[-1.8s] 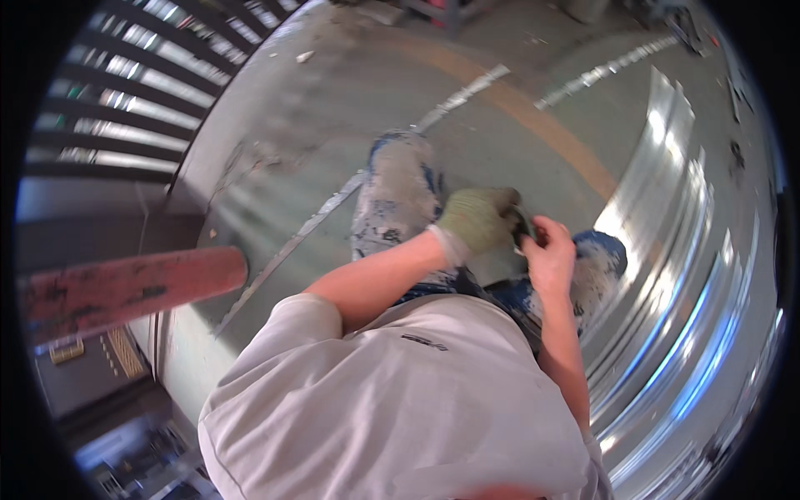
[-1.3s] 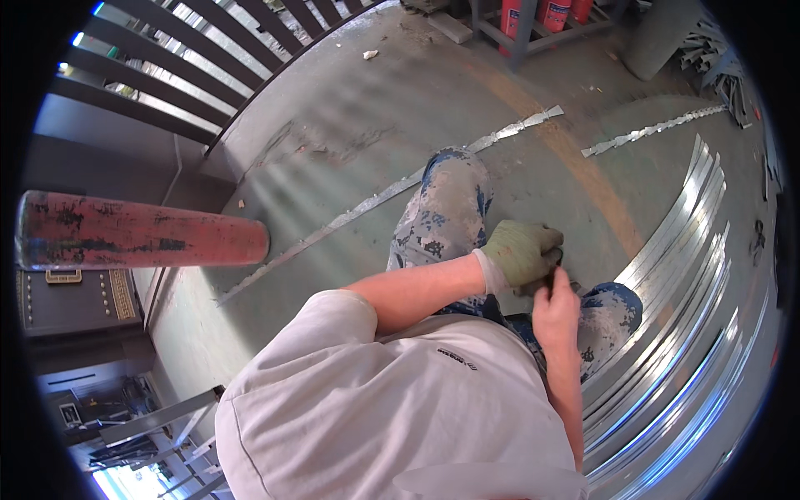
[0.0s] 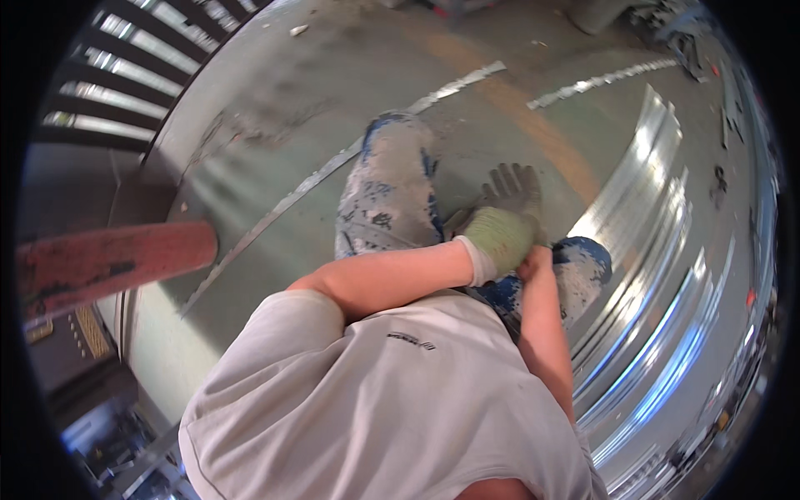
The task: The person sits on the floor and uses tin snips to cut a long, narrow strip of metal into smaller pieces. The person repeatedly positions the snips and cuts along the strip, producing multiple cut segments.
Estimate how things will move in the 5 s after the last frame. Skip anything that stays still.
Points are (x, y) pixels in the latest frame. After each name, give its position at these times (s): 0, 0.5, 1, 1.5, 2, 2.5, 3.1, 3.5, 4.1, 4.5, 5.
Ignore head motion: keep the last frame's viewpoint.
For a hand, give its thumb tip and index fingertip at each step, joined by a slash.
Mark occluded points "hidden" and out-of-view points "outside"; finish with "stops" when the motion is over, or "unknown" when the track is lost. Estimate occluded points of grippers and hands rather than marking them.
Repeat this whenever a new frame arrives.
long notched metal strip: (328, 170) (328, 170) (328, 170) (328, 170) (328, 170) (328, 170) (328, 170) (381, 139) (376, 136) (398, 113) (473, 153)
pliers-like snips with red and yellow handles: hidden hidden hidden hidden (469, 212) (469, 212) (468, 211) (470, 211) (477, 171) (497, 92) (567, 143)
left hand: (521, 245)/(521, 232) (507, 279)/(500, 268) (499, 293)/(494, 291) (514, 299)/(512, 296) (480, 128)/(477, 128) (484, 108)/(480, 111) (420, 91)/(408, 82) (381, 137)/(371, 129) (360, 135)/(361, 136) (368, 117)/(363, 116) (418, 171)/(420, 153)
right hand: (526, 181)/(512, 161) (516, 181)/(499, 170) (505, 176)/(487, 163) (509, 156)/(496, 138) (497, 227)/(505, 235) (456, 233)/(465, 248) (450, 220)/(456, 230) (460, 227)/(455, 231) (467, 186)/(461, 193) (489, 101)/(475, 101) (551, 130)/(545, 133)

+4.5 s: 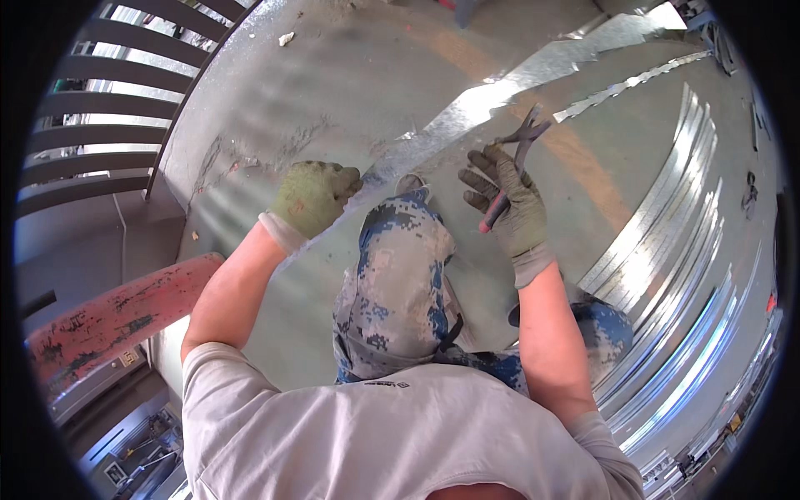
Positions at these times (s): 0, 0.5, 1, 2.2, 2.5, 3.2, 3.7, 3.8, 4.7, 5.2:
long notched metal strip: (394, 165) (479, 271) (500, 239) (466, 208) (484, 204) (477, 208) (479, 206) (478, 202) (474, 219) (472, 220)
pliers-like snips with red and yellow handles: (515, 160) (597, 274) (594, 252) (550, 404) (525, 341) (532, 295) (532, 305) (530, 310) (539, 281) (539, 267)
left hand: (352, 189)/(348, 185) (405, 302)/(407, 277) (482, 269)/(491, 239) (486, 231)/(502, 217) (488, 239)/(505, 221) (488, 247)/(506, 226) (489, 242)/(505, 222) (491, 238)/(506, 222) (503, 212)/(505, 226) (502, 214)/(505, 232)
right hand: (505, 163)/(487, 154) (582, 242)/(573, 239) (582, 223)/(580, 210) (563, 401)/(557, 349) (517, 323)/(509, 318) (510, 295)/(524, 290) (511, 322)/(522, 301) (510, 326)/(520, 312) (528, 307)/(534, 295) (538, 299)/(545, 285)

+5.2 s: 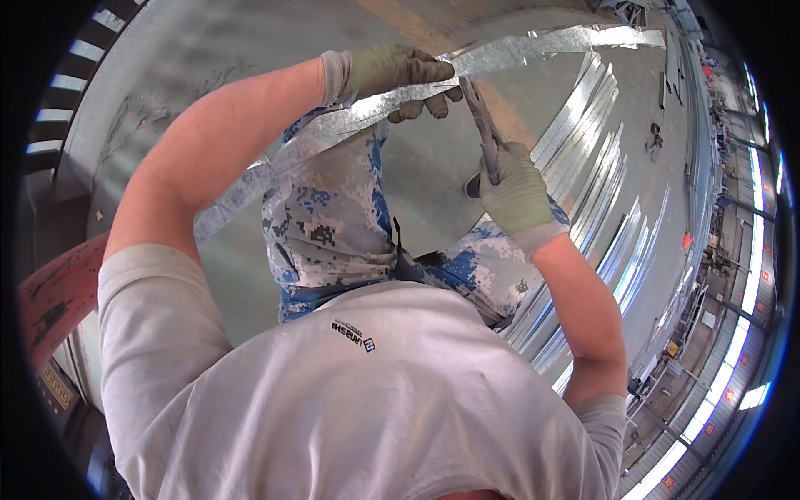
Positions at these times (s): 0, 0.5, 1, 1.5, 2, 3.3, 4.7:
long notched metal strip: (419, 91) (431, 83) (434, 77) (435, 76) (425, 79) (420, 71) (426, 66)
pliers-like snips with red and yellow handles: (485, 131) (496, 118) (496, 116) (481, 116) (487, 116) (467, 166) (472, 154)
left hand: (455, 70)/(453, 97) (467, 64)/(465, 87) (470, 61)/(464, 88) (456, 61)/(452, 90) (457, 64)/(450, 91) (440, 92)/(442, 86) (431, 97)/(437, 87)
right hand: (483, 173)/(486, 161) (502, 153)/(507, 144) (493, 154)/(509, 143) (482, 174)/(508, 114) (495, 141)/(519, 114) (471, 213)/(455, 161) (453, 178)/(449, 180)

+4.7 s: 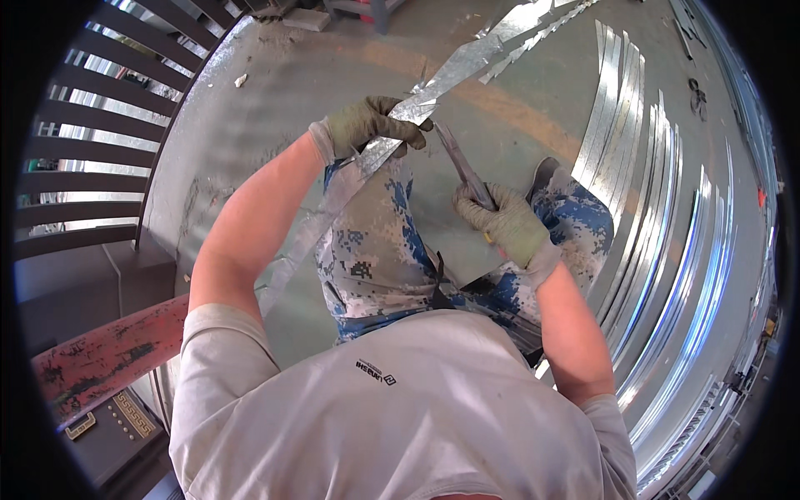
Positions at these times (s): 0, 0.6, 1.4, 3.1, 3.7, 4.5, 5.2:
long notched metal strip: (406, 115) (405, 114) (406, 115) (403, 123) (386, 141) (384, 144) (404, 121)
pliers-like snips with red and yellow handles: (471, 179) (466, 167) (465, 165) (479, 170) (459, 194) (435, 188) (472, 160)
left hand: (418, 140)/(425, 128) (418, 140)/(425, 130) (420, 141)/(426, 130) (413, 100)/(421, 109) (351, 183)/(337, 169) (362, 175)/(347, 154) (416, 141)/(419, 131)
right hand: (458, 206)/(459, 208) (456, 198)/(462, 196) (457, 197)/(466, 167) (484, 196)/(494, 166) (458, 224)/(455, 212) (436, 213)/(438, 188) (471, 186)/(475, 153)

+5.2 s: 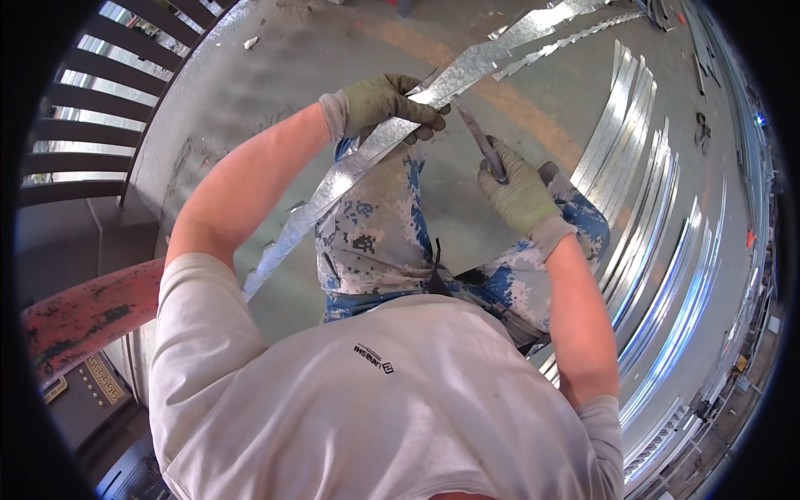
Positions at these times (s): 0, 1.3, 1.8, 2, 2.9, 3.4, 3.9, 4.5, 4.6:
pliers-like snips with red and yellow handles: (486, 150) (482, 149) (475, 131) (478, 138) (481, 123) (488, 127) (492, 132) (474, 177) (467, 173)
left hand: (438, 121)/(440, 112) (442, 92)/(442, 106) (442, 84)/(446, 104) (441, 81)/(445, 101) (447, 80)/(456, 98) (450, 88)/(456, 108) (427, 115)/(438, 99) (416, 131)/(431, 107) (413, 130)/(429, 106)
right hand: (483, 175)/(489, 144) (476, 181)/(476, 166) (484, 165)/(498, 136) (477, 174)/(495, 130) (499, 149)/(514, 120) (503, 150)/(518, 112) (509, 151)/(520, 109) (484, 219)/(473, 187) (474, 216)/(462, 183)

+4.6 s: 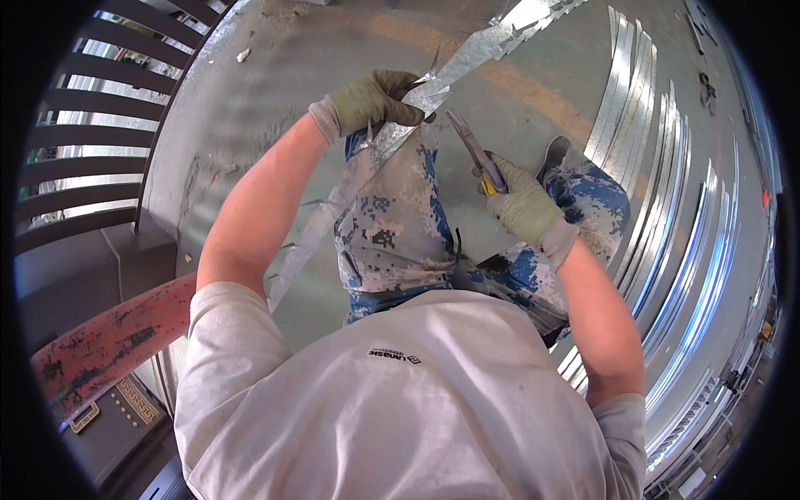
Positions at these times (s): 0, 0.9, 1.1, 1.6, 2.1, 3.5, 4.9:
long notched metal strip: (422, 97) (423, 98) (423, 98) (423, 99) (423, 99) (426, 104) (389, 132)
pliers-like snips with red and yellow handles: (479, 157) (474, 151) (477, 151) (475, 149) (476, 150) (474, 130) (490, 165)
left hand: (419, 119)/(432, 94) (422, 119)/(435, 94) (422, 118)/(436, 95) (422, 118)/(435, 95) (422, 119)/(434, 94) (442, 84)/(433, 96) (362, 170)/(350, 160)
right hand: (491, 200)/(475, 168) (478, 183)/(477, 147) (480, 182)/(478, 147) (481, 178)/(483, 143) (481, 181)/(482, 148) (496, 164)/(505, 137) (495, 190)/(487, 169)

